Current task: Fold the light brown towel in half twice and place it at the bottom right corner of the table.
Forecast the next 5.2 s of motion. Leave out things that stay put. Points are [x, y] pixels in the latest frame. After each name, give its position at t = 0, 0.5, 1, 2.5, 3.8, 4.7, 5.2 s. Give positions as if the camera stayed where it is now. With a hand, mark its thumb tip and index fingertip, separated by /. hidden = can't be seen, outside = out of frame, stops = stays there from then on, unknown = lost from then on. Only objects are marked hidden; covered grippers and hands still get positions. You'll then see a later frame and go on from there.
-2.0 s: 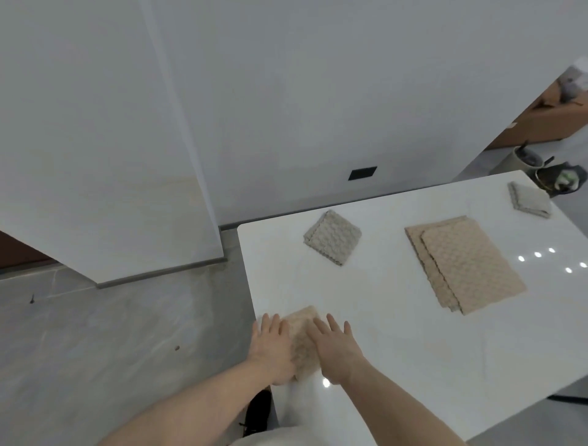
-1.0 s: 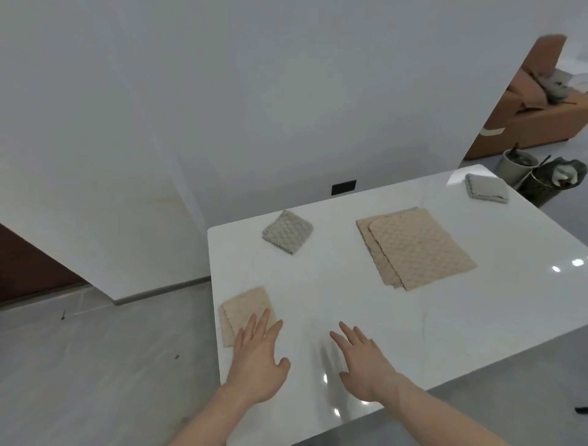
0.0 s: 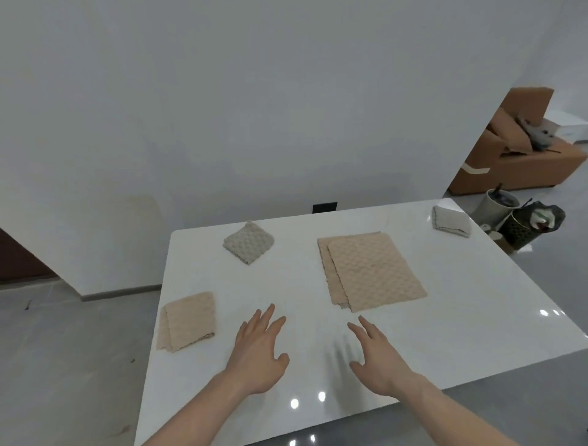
light brown towel: [375, 270] [375, 270] [372, 270] [371, 271] [379, 289] [409, 339] [398, 341]
left hand: [285, 347]/[282, 309] [376, 341]/[360, 309] [373, 314]/[366, 298] [364, 319]/[366, 299] [364, 333]/[371, 320] [419, 361]/[408, 359] [383, 344]/[366, 359]
right hand: [352, 359]/[351, 319] [419, 324]/[408, 292] [403, 302]/[397, 281] [413, 298]/[407, 295] [425, 320]/[419, 316] [507, 337]/[500, 336] [465, 326]/[462, 330]

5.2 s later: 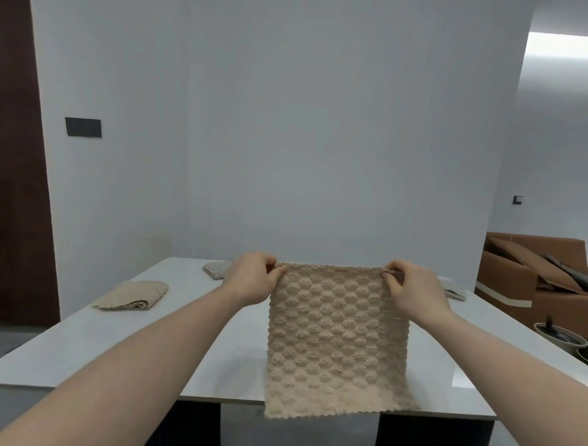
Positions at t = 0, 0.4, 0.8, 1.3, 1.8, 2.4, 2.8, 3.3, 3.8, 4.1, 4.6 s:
light brown towel: [338, 340] [331, 348] [326, 343] [326, 349] [330, 361] [333, 368] [339, 366] [337, 357] [338, 352] [338, 357] [331, 358]
left hand: [285, 263]/[266, 279] [281, 284]/[281, 298] [283, 275]/[285, 288] [279, 299]/[283, 302] [276, 358]/[279, 360] [279, 369]/[280, 368] [329, 356]/[325, 331] [331, 350]/[322, 328] [331, 346]/[322, 324] [330, 354]/[322, 329] [308, 358]/[300, 332]
right hand: [384, 273]/[382, 277] [372, 291]/[369, 295] [368, 285]/[364, 287] [374, 307]/[371, 310] [385, 367]/[379, 366] [378, 376]/[386, 387] [353, 351]/[356, 328] [348, 346]/[355, 327] [347, 342]/[355, 324] [348, 349]/[358, 328] [359, 361]/[367, 341]

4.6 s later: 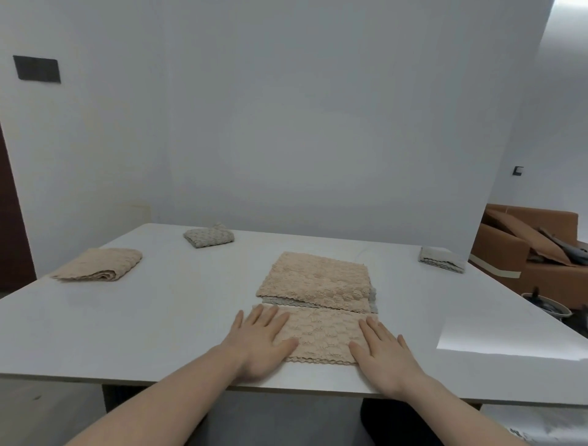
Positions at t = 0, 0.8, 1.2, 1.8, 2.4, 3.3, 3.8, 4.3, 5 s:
light brown towel: [322, 335] [317, 335] [303, 331] [283, 334] [280, 328] [273, 329] [277, 328] [278, 330] [282, 322]
left hand: [295, 336]/[287, 307] [266, 330]/[252, 302] [254, 321]/[250, 301] [252, 309]/[255, 321] [264, 323]/[259, 324] [259, 330]/[250, 335] [267, 327]/[267, 305] [261, 330]/[264, 304] [264, 324]/[270, 298]
right hand: [353, 339]/[362, 316] [365, 343]/[374, 335] [335, 289]/[339, 292] [274, 307]/[275, 296] [294, 321]/[292, 304] [283, 329]/[291, 300] [284, 329]/[293, 301] [284, 330]/[303, 304] [298, 331]/[302, 297]

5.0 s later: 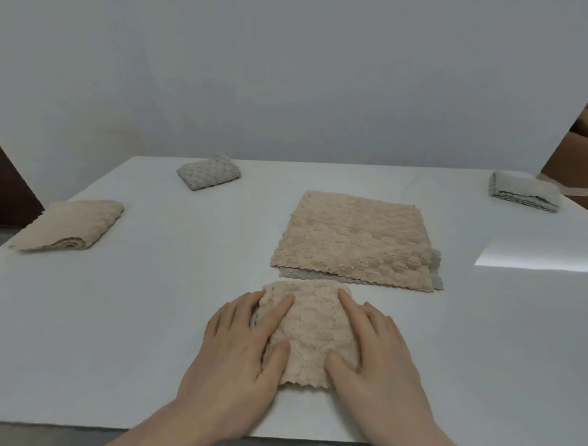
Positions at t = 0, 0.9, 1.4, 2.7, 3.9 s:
light brown towel: [309, 332] [399, 323] outside outside outside
left hand: [281, 340]/[289, 288] [315, 368]/[351, 272] outside/[568, 188] outside outside
right hand: [335, 351]/[338, 285] [494, 331]/[475, 204] outside outside outside

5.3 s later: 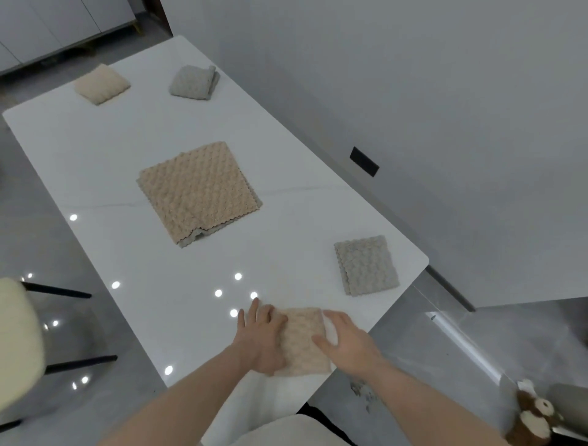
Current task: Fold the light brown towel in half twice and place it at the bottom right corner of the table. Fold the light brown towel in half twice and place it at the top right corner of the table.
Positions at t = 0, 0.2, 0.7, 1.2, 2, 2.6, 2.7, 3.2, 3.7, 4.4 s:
light brown towel: [300, 341] [298, 341] [298, 341] [298, 341] [312, 330] stops
folded gray towel: [367, 266] [367, 266] [363, 234] [354, 213] [354, 213] [354, 213] [354, 213] [349, 199] [348, 204] [348, 204]
left hand: [280, 355]/[282, 312] [272, 323]/[279, 288] [264, 277]/[269, 252] [266, 307]/[268, 278] [276, 351]/[294, 314] [227, 307]/[239, 274] [223, 288]/[233, 256] [210, 261]/[216, 230] [176, 296]/[193, 272] [113, 315]/[140, 280]
right hand: [314, 335]/[325, 307] [341, 301]/[357, 274] [347, 257]/[356, 235] [324, 276]/[330, 248] [340, 334]/[330, 300] [332, 287]/[340, 263] [338, 264]/[353, 239] [323, 227]/[339, 205] [285, 305]/[310, 281] [233, 362]/[266, 333]

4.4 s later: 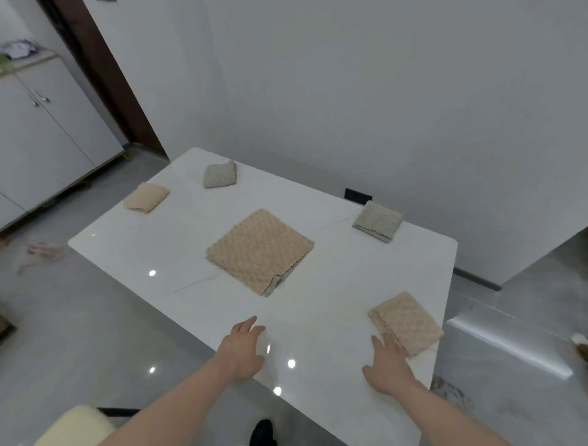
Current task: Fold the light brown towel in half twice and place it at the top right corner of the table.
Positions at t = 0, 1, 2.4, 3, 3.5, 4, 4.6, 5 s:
light brown towel: [260, 250] [260, 250] [260, 250] [264, 249] [259, 249] [252, 237] [247, 237] [230, 232]
left hand: [259, 354]/[263, 322] [173, 317]/[191, 286] [202, 258]/[222, 245] [214, 255]/[223, 253] [206, 255]/[203, 260] [198, 246]/[195, 253] [196, 244]/[200, 245] [173, 219]/[174, 218]
right hand: [365, 362]/[376, 331] [257, 355]/[276, 321] [239, 280]/[258, 265] [247, 281]/[253, 270] [248, 286]/[251, 275] [247, 270]/[250, 258] [244, 274]/[239, 268] [218, 253]/[213, 249]

